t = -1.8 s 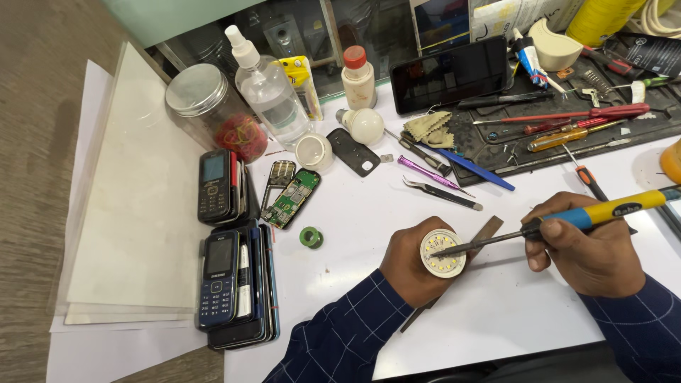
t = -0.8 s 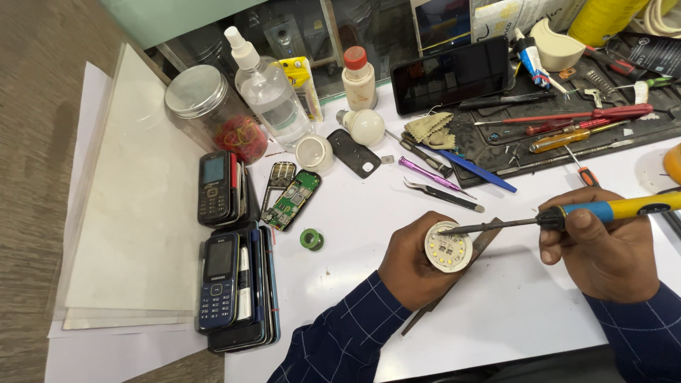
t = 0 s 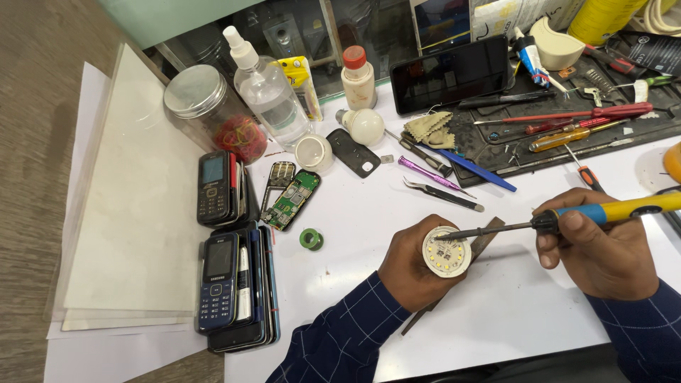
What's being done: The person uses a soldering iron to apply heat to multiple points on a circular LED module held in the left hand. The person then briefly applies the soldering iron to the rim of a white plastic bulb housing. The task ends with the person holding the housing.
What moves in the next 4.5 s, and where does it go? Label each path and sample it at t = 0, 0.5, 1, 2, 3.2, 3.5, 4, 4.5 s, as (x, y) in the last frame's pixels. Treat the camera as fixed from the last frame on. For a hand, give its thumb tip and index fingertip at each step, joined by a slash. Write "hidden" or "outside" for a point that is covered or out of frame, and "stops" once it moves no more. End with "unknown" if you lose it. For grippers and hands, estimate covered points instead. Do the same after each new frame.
white LED bulb housing with circular LED module: (447, 251) (486, 213) (452, 252) (424, 282) (420, 294) (418, 297) (419, 292) (411, 293)
blue and yellow soldering iron: (570, 218) (605, 182) (578, 217) (538, 261) (533, 278) (533, 279) (529, 284) (556, 281)
left hand: (467, 271)/(460, 244) (507, 235)/(499, 208) (473, 273)/(465, 243) (447, 300)/(436, 275) (446, 312)/(436, 294) (447, 319)/(436, 300) (440, 305)/(429, 285) (421, 325)/(414, 268)
right hand: (570, 216)/(545, 216) (608, 182)/(579, 179) (583, 215)/(557, 214) (533, 262)/(516, 256) (525, 277)/(509, 273) (524, 278)/(509, 273) (520, 282)/(504, 276) (559, 285)/(536, 276)

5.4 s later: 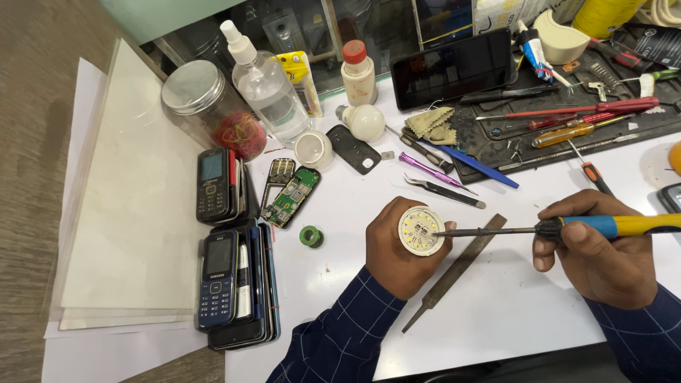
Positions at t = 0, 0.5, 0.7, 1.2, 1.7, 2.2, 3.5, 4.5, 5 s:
white LED bulb housing with circular LED module: (421, 231) (420, 230) (416, 232) (405, 242) (393, 252) (367, 276) (389, 247) (373, 224) (355, 214)
blue and yellow soldering iron: (575, 228) (573, 230) (568, 232) (553, 240) (539, 247) (507, 271) (512, 241) (543, 217) (545, 215)
left hand: (456, 230)/(433, 221) (454, 225)/(427, 218) (446, 222)/(422, 219) (430, 230)/(410, 229) (421, 240)/(398, 244) (395, 272)/(377, 272) (414, 246)/(398, 242) (383, 241)/(359, 214) (365, 224)/(346, 208)
right hand: (572, 228)/(548, 218) (568, 230)/(546, 222) (563, 231)/(541, 228) (545, 237)/(523, 236) (532, 242)/(510, 243) (500, 270)/(482, 266) (506, 236)/(491, 240) (553, 209)/(530, 226) (558, 207)/(534, 223)

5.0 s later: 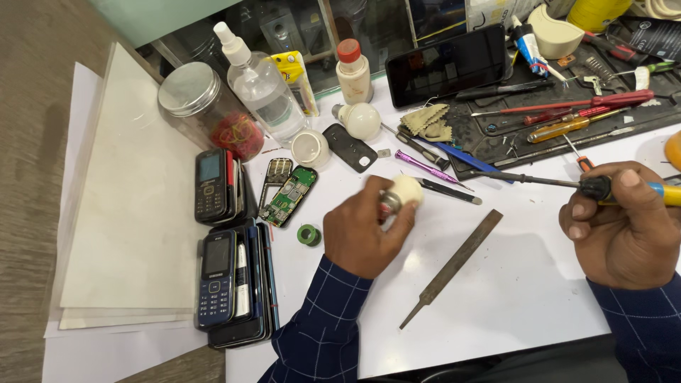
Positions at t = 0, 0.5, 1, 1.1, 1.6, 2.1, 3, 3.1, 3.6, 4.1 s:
white LED bulb housing with circular LED module: (402, 194) (406, 185) (425, 217) (428, 218) (431, 215) (430, 214) (424, 214) stops
blue and yellow soldering iron: (615, 190) (610, 195) (588, 211) (588, 213) (590, 214) (585, 222) (594, 224) (595, 219) (602, 211) (605, 211)
left hand: (414, 205)/(391, 188) (406, 202)/(392, 181) (443, 240)/(440, 198) (447, 241)/(434, 202) (450, 234)/(440, 200) (449, 234)/(441, 199) (439, 234)/(435, 201) (440, 232)/(435, 199) (436, 227)/(437, 194) (438, 222)/(436, 207)
right hand: (632, 181)/(601, 200) (627, 190)/(597, 204) (598, 212)/(577, 209) (596, 215)/(576, 210) (597, 216)/(577, 210) (585, 230)/(567, 210) (593, 240)/(579, 219) (598, 233)/(585, 211) (615, 211)/(593, 213) (620, 207)/(596, 212)

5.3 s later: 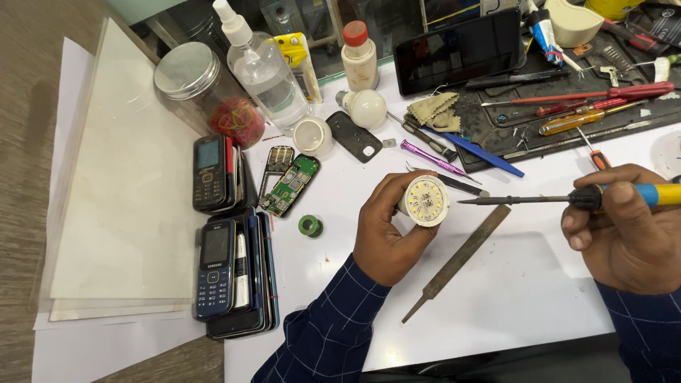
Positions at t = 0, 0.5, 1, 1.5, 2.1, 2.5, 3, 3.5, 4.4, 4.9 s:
white LED bulb housing with circular LED module: (426, 200) (425, 200) (414, 208) (419, 216) (440, 230) (440, 229) (445, 230) (444, 229) (437, 231) (435, 221)
blue and yellow soldering iron: (606, 197) (609, 197) (613, 202) (618, 198) (606, 276) (607, 281) (628, 278) (614, 282) (630, 271) (665, 253)
flat metal file: (459, 259) (459, 259) (459, 259) (459, 259) (471, 246) (469, 245) (473, 243) (474, 237) (457, 245) (460, 239)
left hand: (437, 222)/(432, 176) (440, 220)/(431, 178) (439, 222)/(428, 199) (438, 230)/(432, 210) (467, 252)/(438, 229) (466, 255)/(435, 226) (470, 256)/(437, 227) (469, 251)/(437, 224) (462, 255)/(432, 224) (462, 237)/(434, 217)
right hand: (625, 189)/(593, 201) (631, 191)/(598, 204) (658, 196)/(604, 213) (646, 198)/(611, 214) (574, 278)/(591, 257) (583, 291)/(591, 258) (613, 283)/(630, 255) (594, 292)/(602, 266) (609, 271)/(616, 261) (679, 231)/(643, 258)

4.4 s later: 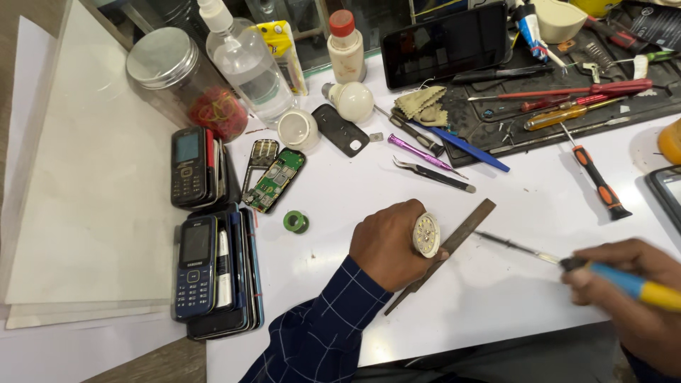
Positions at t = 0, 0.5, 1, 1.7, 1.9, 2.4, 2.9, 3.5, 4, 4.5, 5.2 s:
blue and yellow soldering iron: (596, 271) (625, 257) (632, 262) (592, 278) (588, 305) (572, 302) (576, 297) (571, 299) (559, 310) (561, 303) (558, 291)
flat metal file: (444, 252) (446, 248) (446, 249) (448, 246) (449, 246) (453, 248) (450, 247) (445, 247) (444, 248) (443, 248) (458, 223)
left hand: (448, 258)/(420, 229) (448, 242)/(423, 223) (448, 244)/(423, 224) (450, 245)/(427, 226) (451, 248)/(427, 229) (454, 252)/(431, 229) (451, 252)/(429, 227) (444, 252)/(425, 228) (443, 255)/(425, 226) (442, 254)/(423, 226) (442, 249)/(421, 225)
right hand: (578, 271)/(584, 261) (638, 237)/(606, 261) (643, 241)/(609, 259) (576, 287)/(589, 264) (560, 302)/(580, 273) (552, 306)/(566, 288) (552, 298)/(567, 287) (545, 305)/(556, 292) (541, 313)/(551, 304) (538, 312)/(550, 300) (538, 295)/(545, 281)

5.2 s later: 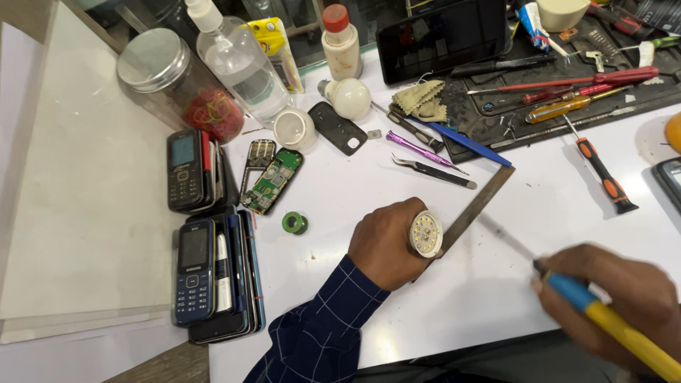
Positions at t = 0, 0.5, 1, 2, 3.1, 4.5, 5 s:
white LED bulb housing with circular LED module: (426, 234) (425, 235) (414, 229) (406, 233) (406, 235) (422, 221) (421, 221)
blue and yellow soldering iron: (564, 286) (564, 292) (587, 229) (590, 232) (566, 282) (554, 280) (547, 283)
flat metal file: (461, 223) (460, 225) (453, 224) (442, 224) stops
left hand: (445, 250)/(423, 227) (444, 254)/(423, 230) (441, 234)/(418, 222) (444, 235)/(417, 223) (437, 243)/(417, 224) (438, 242)/(427, 197) (437, 241)/(424, 197)
right hand: (544, 291)/(551, 277) (541, 299)/(546, 273) (603, 211)/(571, 229) (611, 234)/(583, 231) (555, 286)/(561, 255) (535, 284)/(544, 250) (532, 286)/(535, 253)

